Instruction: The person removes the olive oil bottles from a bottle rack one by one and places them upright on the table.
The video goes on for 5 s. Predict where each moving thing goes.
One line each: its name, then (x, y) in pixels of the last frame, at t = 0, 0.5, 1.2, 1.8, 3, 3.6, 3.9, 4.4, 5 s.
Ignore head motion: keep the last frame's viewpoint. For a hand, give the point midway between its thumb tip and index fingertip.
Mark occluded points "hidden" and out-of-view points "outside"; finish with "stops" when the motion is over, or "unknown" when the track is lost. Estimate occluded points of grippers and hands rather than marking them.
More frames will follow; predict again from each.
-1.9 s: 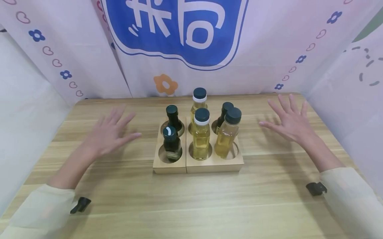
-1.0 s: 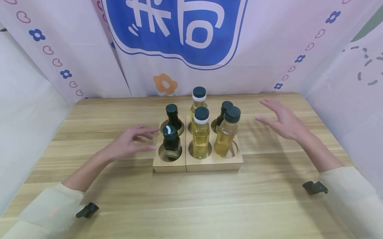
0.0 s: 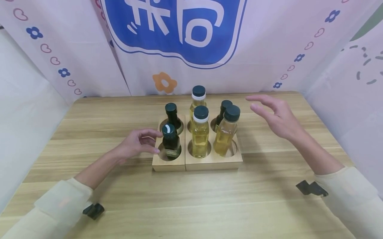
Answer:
tall amber oil bottle with dark cap: (226, 131) (226, 131) (226, 132) (227, 130) (233, 123) (243, 113) (249, 109) (257, 104) (263, 101)
right hand: (243, 102) (233, 106) (225, 115) (228, 114) (238, 97) (250, 83) (256, 79) (265, 74) (271, 72)

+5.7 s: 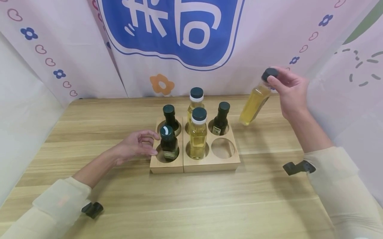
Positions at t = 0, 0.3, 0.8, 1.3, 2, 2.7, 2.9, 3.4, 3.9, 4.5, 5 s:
right hand: (263, 74) (261, 74) (261, 73) (264, 71) (264, 70) (263, 70) (262, 70) (263, 70) (274, 67) (264, 70) (241, 86)

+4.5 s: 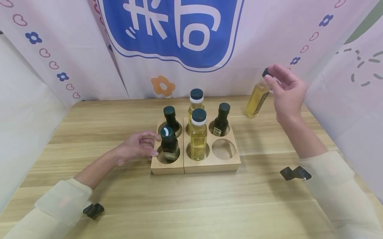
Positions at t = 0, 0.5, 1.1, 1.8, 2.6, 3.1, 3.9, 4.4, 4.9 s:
right hand: (263, 71) (241, 87) (222, 105) (215, 108) (214, 109) (213, 108) (215, 107) (216, 106) (218, 105)

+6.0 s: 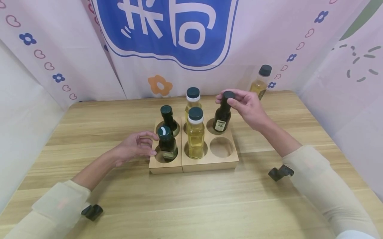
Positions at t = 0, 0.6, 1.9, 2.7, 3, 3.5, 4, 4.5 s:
small dark green oil bottle: (223, 113) (233, 103) (234, 100) (232, 103) (231, 102) (230, 101) stops
right hand: (218, 96) (231, 85) (230, 85) (226, 88) stops

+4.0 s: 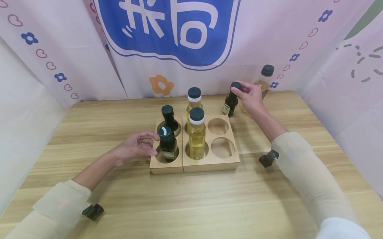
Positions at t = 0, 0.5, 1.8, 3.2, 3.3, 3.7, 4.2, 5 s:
right hand: (227, 85) (226, 86) (227, 85) (220, 87) (218, 89) (213, 95) (199, 111) (190, 118)

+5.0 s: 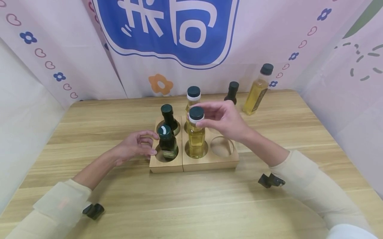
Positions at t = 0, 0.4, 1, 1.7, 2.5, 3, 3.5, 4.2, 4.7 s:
tall yellow oil bottle with white collar: (196, 133) (198, 133) (200, 129) (203, 123) (213, 112) (217, 108) (221, 104) (224, 100) (223, 92)
right hand: (189, 117) (190, 115) (195, 106) (200, 99) (212, 87) (217, 82) (221, 78) (223, 74) (225, 68)

